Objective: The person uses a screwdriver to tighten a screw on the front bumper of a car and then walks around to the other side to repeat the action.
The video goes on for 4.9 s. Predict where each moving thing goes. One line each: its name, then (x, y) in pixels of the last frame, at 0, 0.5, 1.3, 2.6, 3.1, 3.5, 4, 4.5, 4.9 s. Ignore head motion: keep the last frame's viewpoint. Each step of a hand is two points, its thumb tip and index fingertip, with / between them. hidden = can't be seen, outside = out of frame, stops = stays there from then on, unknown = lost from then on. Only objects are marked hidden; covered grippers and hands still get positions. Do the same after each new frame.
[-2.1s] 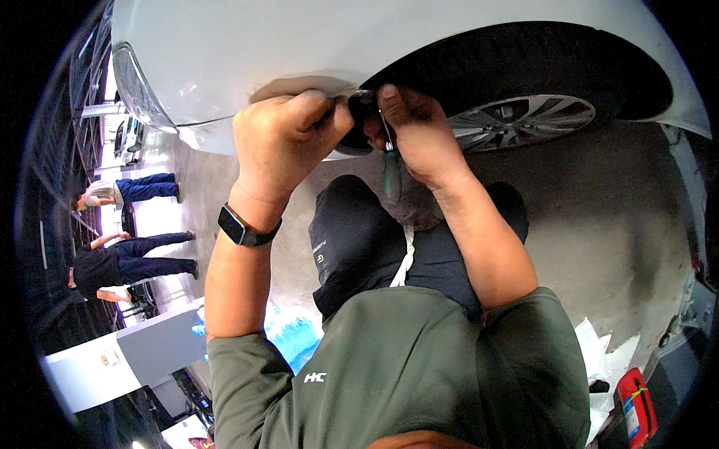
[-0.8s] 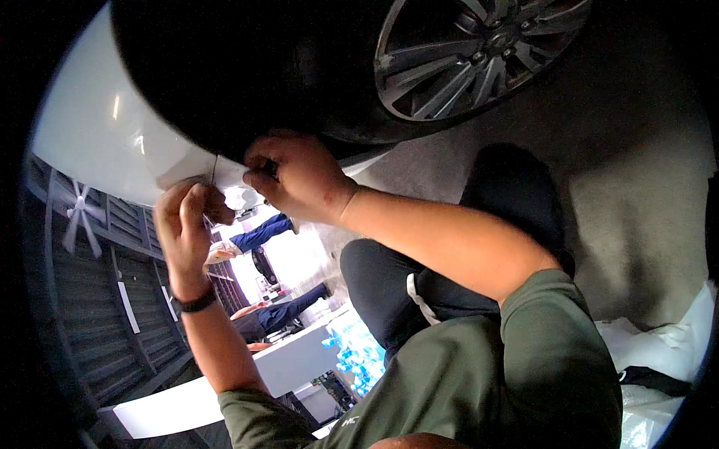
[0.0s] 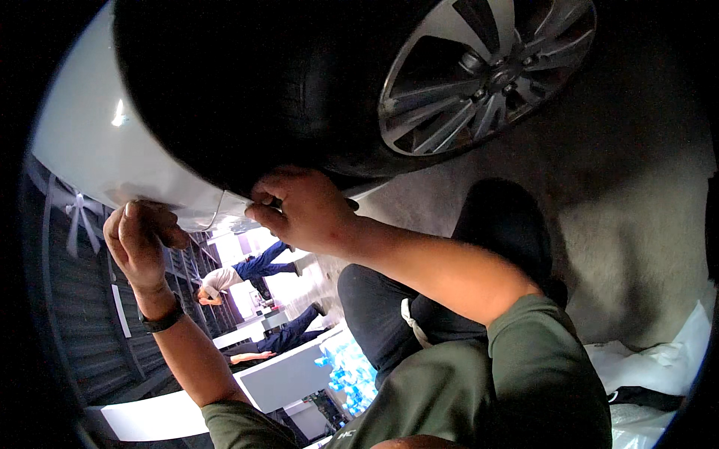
ratchet wrench with green handle: (309, 204) (314, 203) (298, 199) (382, 232) (290, 166) (280, 169) (279, 174) (294, 193) (278, 176)
left hand: (125, 205)/(161, 219) (135, 213)/(152, 222) (113, 242)/(128, 240) (268, 283)/(262, 286) (250, 203)/(261, 224) (242, 210)/(258, 229) (242, 210)/(257, 225) (241, 209)/(257, 228) (244, 213)/(255, 220)
right hand: (252, 213)/(261, 204) (251, 214)/(261, 206) (233, 216)/(236, 195) (355, 203)/(354, 205) (278, 177)/(290, 182) (267, 180)/(277, 176) (269, 185)/(268, 167) (271, 199)/(265, 168) (269, 185)/(262, 156)

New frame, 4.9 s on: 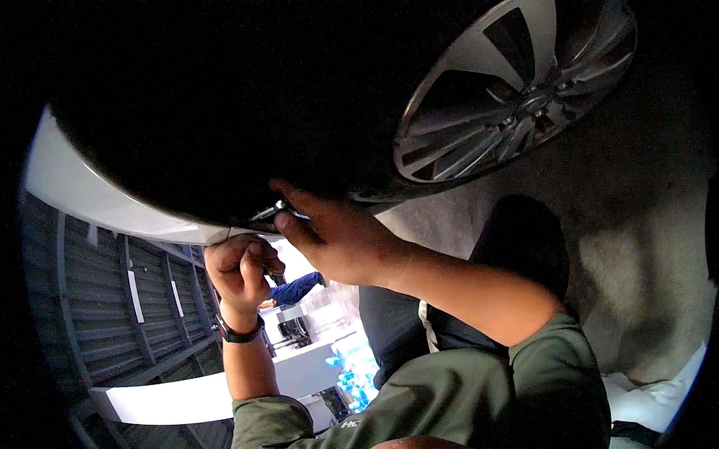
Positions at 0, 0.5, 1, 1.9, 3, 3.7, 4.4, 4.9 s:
ratchet wrench with green handle: (288, 210) (278, 210) (283, 202) (295, 199) (329, 230) (314, 242) (326, 230) (314, 237)
left hand: (254, 245)/(266, 249) (249, 241)/(269, 255) (255, 237)/(274, 255) (267, 232)/(283, 248) (271, 232)/(281, 250) (375, 294)/(372, 288) (382, 292)/(384, 289) (304, 247)/(306, 243)
right hand: (278, 221)/(271, 186) (283, 220)/(272, 191) (282, 211)/(285, 203) (278, 202)/(299, 195) (295, 197)/(313, 200) (270, 216)/(279, 192) (278, 195)/(292, 184) (270, 203)/(284, 191)

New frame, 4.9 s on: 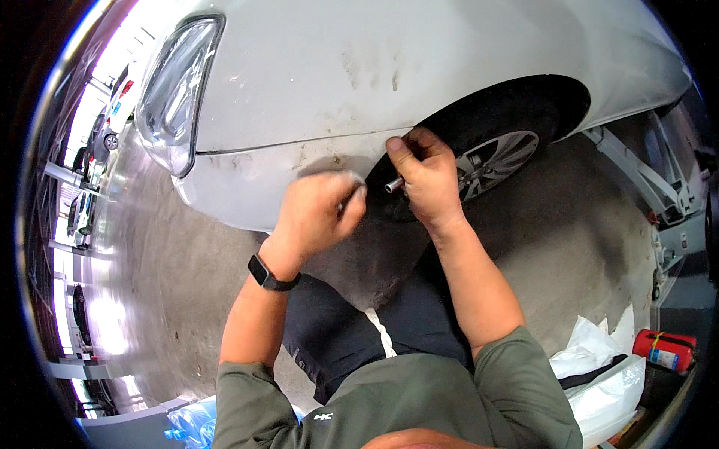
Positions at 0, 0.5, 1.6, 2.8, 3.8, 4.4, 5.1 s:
ratchet wrench with green handle: (398, 184) (398, 181) (425, 225) (71, 265) (139, 118) (179, 59) outside
left hand: (359, 197)/(355, 197) (357, 161)/(353, 173) (361, 294)/(359, 288) (73, 258)/(78, 249) (137, 119)/(138, 123) (186, 53)/(184, 55) outside
right hand: (390, 141)/(389, 143) (390, 139)/(385, 139) (434, 158)/(432, 165) (72, 228)/(79, 227) (204, 92)/(209, 94) (221, 36)/(224, 38) outside

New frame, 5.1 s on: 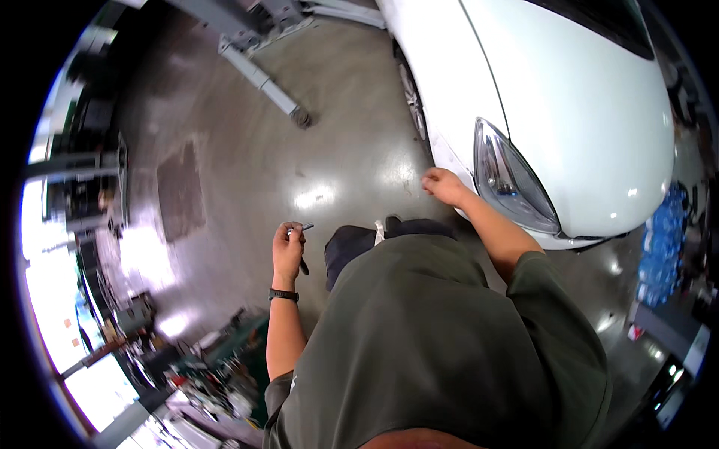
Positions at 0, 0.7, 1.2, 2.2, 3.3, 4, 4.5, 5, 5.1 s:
ratchet wrench with green handle: (299, 249) (334, 103) (410, 139) (428, 152) (430, 157) (419, 167) (432, 176) stops
left hand: (298, 228)/(299, 231) (340, 102)/(337, 108) (414, 138)/(419, 141) (435, 153)/(435, 153) (439, 164)/(447, 156) (433, 175)/(444, 168) (436, 175)/(446, 168) stops
right hand: (422, 181)/(423, 183) (414, 188)/(412, 191) (423, 157)/(428, 165) (445, 186)/(457, 185) (479, 160)/(491, 158) (481, 162)/(492, 159) (480, 159)/(488, 154) stops

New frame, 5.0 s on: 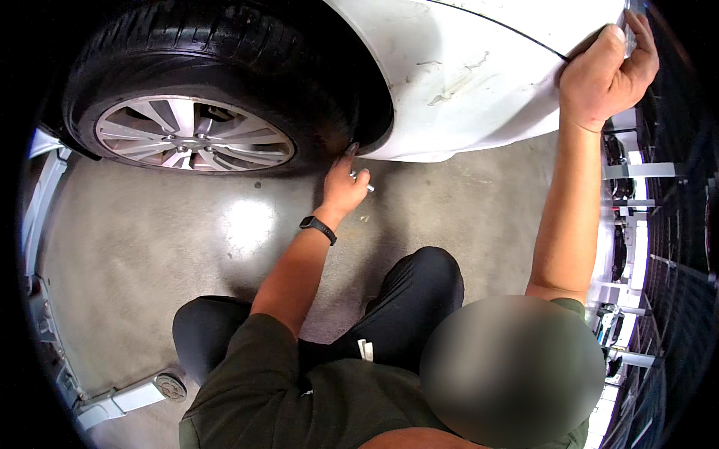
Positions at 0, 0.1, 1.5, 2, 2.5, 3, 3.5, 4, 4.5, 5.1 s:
ratchet wrench with green handle: (359, 180) (363, 175) (373, 151) (372, 125) (365, 105) (328, 155) (364, 96) (299, 132) (326, 130) (327, 127)
left hand: (364, 170)/(354, 145) (368, 166)/(357, 144) (421, 126)/(411, 94) (430, 85)/(410, 56) (420, 48)/(399, 21) (334, 108)/(369, 44) (362, 97)/(376, 58) (286, 91)/(348, 21) (318, 75)/(371, 21) (322, 78)/(373, 30)
right hand: (615, 29)/(628, 16) (616, 30)/(627, 16) (622, 44)/(633, 27) (623, 45)/(623, 27) (579, 15)/(607, 8) (551, 1)/outside (563, 21)/(623, 28) (537, 45)/(620, 40) (540, 42)/(616, 40) (549, 28)/(612, 26)

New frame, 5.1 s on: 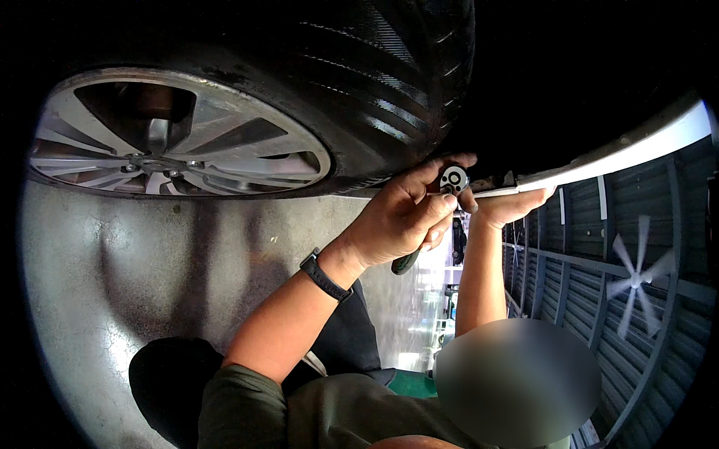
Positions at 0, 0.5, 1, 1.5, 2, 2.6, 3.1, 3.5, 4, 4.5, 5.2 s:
ratchet wrench with green handle: (429, 222) (438, 231) (439, 239) (396, 225) (391, 230) (403, 222) (413, 212) (423, 211) (422, 209) (426, 217) (419, 225)
left hand: (454, 199)/(473, 168) (466, 175)/(476, 190) (461, 161)/(467, 204) (454, 155)/(436, 171) (429, 154)/(427, 194) (449, 153)/(422, 177) (454, 145)/(447, 179) (463, 167)/(433, 163) (470, 173)/(426, 154) (474, 168)/(435, 164) (468, 169)/(435, 173)
right hand: (516, 163)/(546, 167) (514, 160)/(549, 168) (536, 176)/(550, 165) (525, 173)/(544, 168) (527, 174)/(544, 171) (527, 171)/(509, 176) (459, 181)/(505, 177) (473, 186)/(515, 179) (487, 185)/(516, 175) (482, 185)/(516, 178) (476, 183)/(515, 179)

